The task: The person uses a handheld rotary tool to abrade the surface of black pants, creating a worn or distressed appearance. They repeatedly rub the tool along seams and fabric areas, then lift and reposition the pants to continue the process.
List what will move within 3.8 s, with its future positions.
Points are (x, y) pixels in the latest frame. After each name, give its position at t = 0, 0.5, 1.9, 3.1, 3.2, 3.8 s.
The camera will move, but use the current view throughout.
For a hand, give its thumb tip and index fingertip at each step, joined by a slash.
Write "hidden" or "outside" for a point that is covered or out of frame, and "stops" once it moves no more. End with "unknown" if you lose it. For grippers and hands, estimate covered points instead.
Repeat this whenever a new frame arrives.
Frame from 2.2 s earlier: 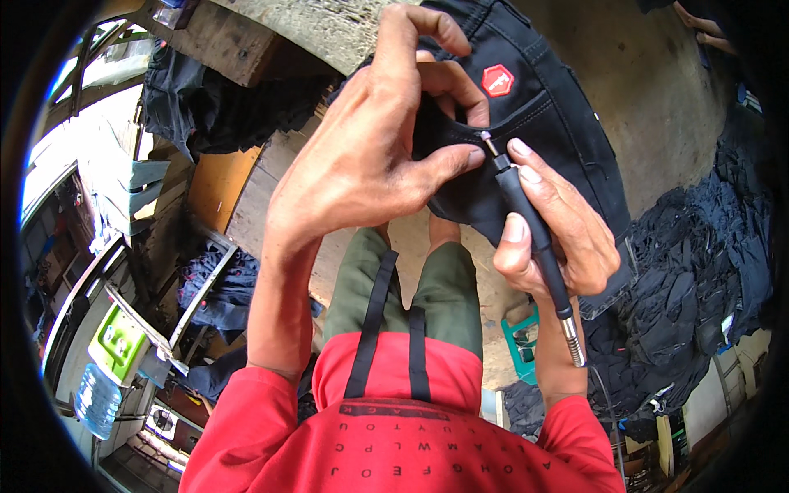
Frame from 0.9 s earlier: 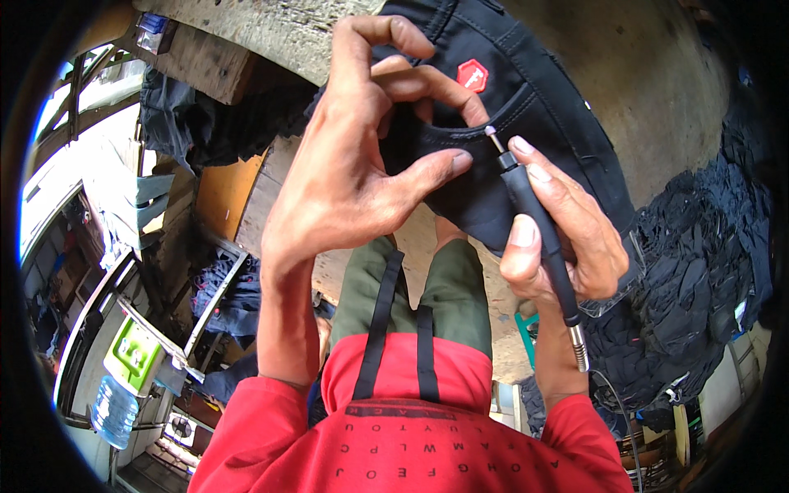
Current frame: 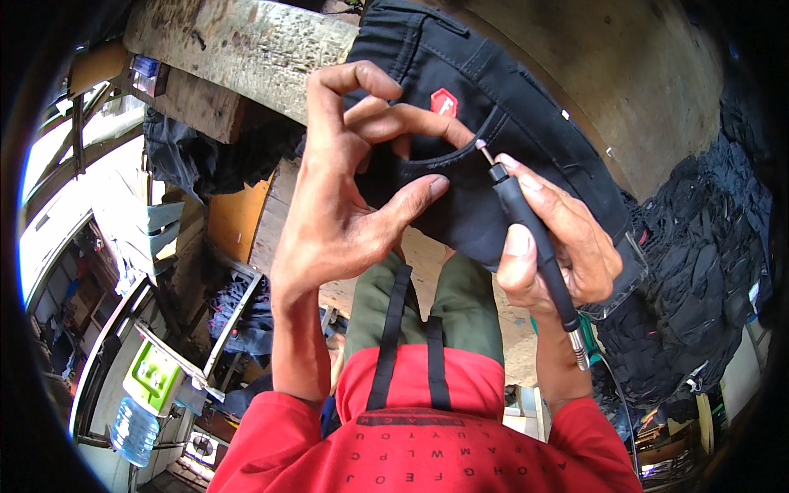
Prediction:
black shorts with red hexagon tag: (487, 166) (486, 172) (489, 164) (480, 170) (475, 171) (440, 110)
black pen-shaped rotary tool: (538, 244) (544, 242) (607, 244) (587, 221) (588, 222) (569, 137)
left hand: (445, 185)/(388, 93) (440, 187)/(397, 95) (393, 152)/(323, 102) (500, 193)/(499, 170) (499, 187)/(496, 164) (487, 61)/(484, 45)
right hand: (523, 220)/(531, 168) (523, 215)/(533, 167) (571, 206)/(594, 189) (567, 169)/(605, 152) (564, 173)/(603, 155) (528, 89)/(568, 70)

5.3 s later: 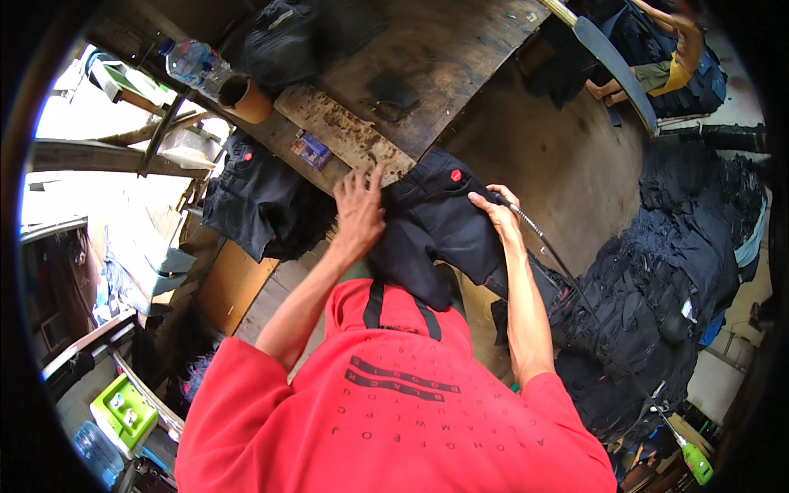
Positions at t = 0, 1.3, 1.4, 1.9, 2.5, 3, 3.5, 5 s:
black shorts with red hexagon tag: (434, 224) (452, 232) stops
black pen-shaped rotary tool: (508, 206) (494, 235) (492, 233) (491, 233) (495, 239) (497, 228) (495, 226) (500, 233)
left hand: (379, 213)/(381, 168) (456, 193)/(447, 188) (456, 192)/(448, 188) (453, 192)/(446, 187) (454, 192)/(448, 186) (456, 193)/(448, 187) (458, 192)/(449, 187) (451, 193)/(444, 191)
right hand: (472, 197)/(487, 191) (483, 220)/(480, 207) (479, 220)/(478, 208) (483, 223)/(480, 210) (489, 230)/(484, 216) (484, 219)/(483, 205) (485, 215)/(482, 202) (493, 227)/(489, 210)

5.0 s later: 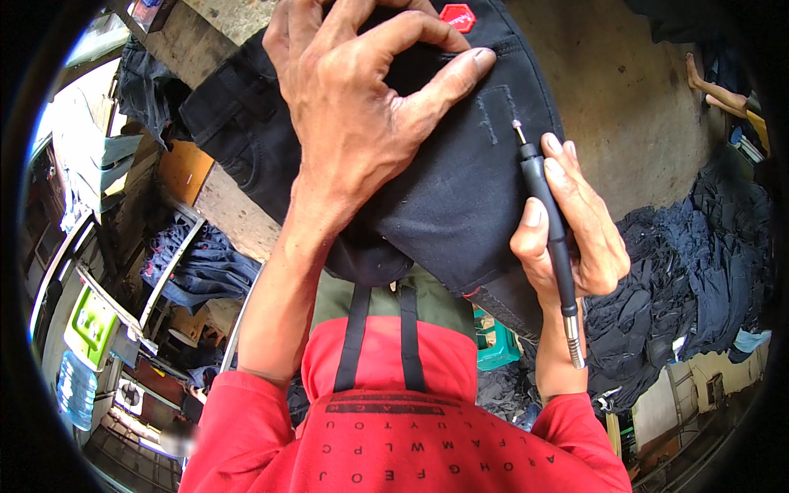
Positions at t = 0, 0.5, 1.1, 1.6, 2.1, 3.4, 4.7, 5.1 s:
black pen-shaped rotary tool: (554, 228) (552, 245) (558, 243) (530, 231) (531, 245) (543, 229) (543, 252) (540, 260)
right hand: (541, 196)/(552, 154) (544, 212)/(548, 171) (545, 207)/(559, 167) (518, 193)/(521, 151) (520, 211)/(526, 167) (530, 187)/(538, 146) (529, 217)/(542, 179) (528, 225)/(535, 187)

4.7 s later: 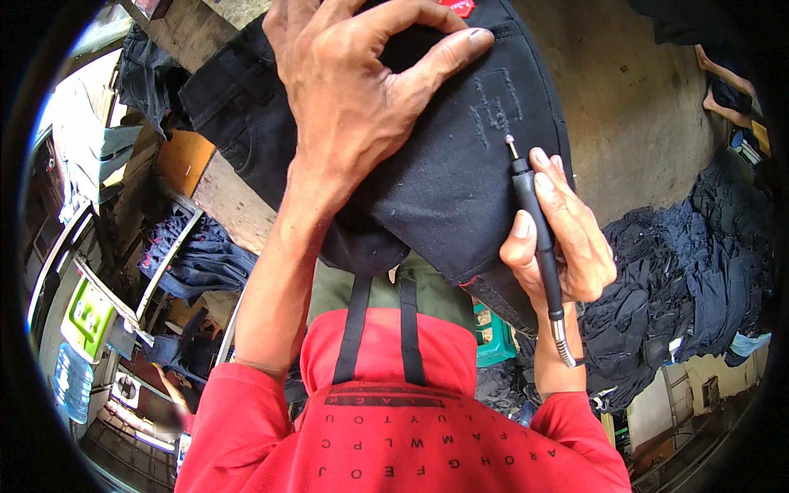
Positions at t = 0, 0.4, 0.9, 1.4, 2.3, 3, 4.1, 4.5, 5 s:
black shorts with red hexagon tag: (425, 154) (425, 155) (423, 151) (405, 140) (403, 128) (402, 131) (404, 128) (399, 147) (403, 143)
black pen-shaped rotary tool: (542, 242) (539, 249) (556, 255) (481, 304) (480, 299) (492, 291) (492, 308) (581, 287) (510, 328)
left hand: (456, 46)/(434, 32) (456, 46)/(436, 30) (464, 40)/(439, 24) (473, 70)/(440, 3) (467, 33)/outside (468, 33)/outside (454, 33)/outside (430, 269)/(400, 231) (443, 251)/(429, 253)
right hand: (528, 206)/(542, 167) (527, 214)/(535, 175) (539, 225)/(557, 188) (465, 267)/(476, 241) (470, 256)/(471, 234) (486, 254)/(489, 225) (483, 273)/(487, 248) (593, 250)/(602, 217) (499, 300)/(506, 284)

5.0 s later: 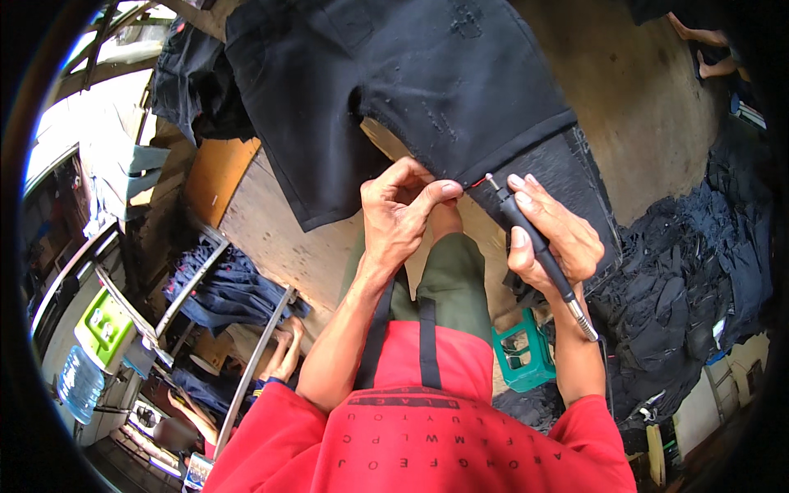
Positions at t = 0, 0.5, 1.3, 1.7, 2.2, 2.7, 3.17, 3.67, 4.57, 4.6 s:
black shorts with red hexagon tag: (401, 80) (395, 84) (398, 86) (395, 88) (395, 88) (396, 85) (398, 85) (398, 89) (399, 100) (399, 101)
black pen-shaped rotary tool: (539, 249) (521, 254) (534, 245) (519, 253) (539, 242) (539, 242) (550, 235) (556, 229) (577, 229) (576, 229)
right hand: (520, 219)/(521, 192) (506, 225)/(500, 196) (525, 215)/(521, 183) (503, 226)/(499, 201) (530, 212)/(532, 179) (522, 214)/(521, 184) (538, 208)/(537, 174) (542, 200)/(548, 169) (564, 198)/(576, 167) (564, 196)/(576, 165)

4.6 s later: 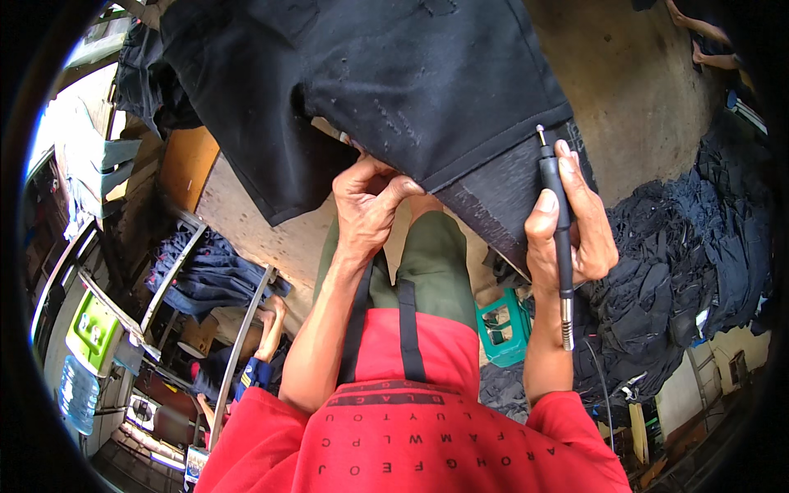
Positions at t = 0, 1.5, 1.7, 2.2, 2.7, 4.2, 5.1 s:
black shorts with red hexagon tag: (360, 76) (359, 64) (359, 60) (356, 64) (355, 63) (430, 53) (511, 168)
black pen-shaped rotary tool: (561, 228) (515, 241) (506, 246) (514, 240) (512, 241) (584, 150) (621, 271)
left hand: (418, 177)/(408, 169) (420, 169)/(412, 164) (420, 167)/(413, 163) (417, 167)/(409, 159) (418, 167)/(410, 161) outside (399, 138)/(360, 98)
right hand: (549, 189)/(566, 155) (496, 211)/(496, 181) (486, 220)/(479, 190) (498, 209)/(496, 178) (498, 214)/(494, 181) (554, 89)/(571, 82) (609, 227)/(619, 223)

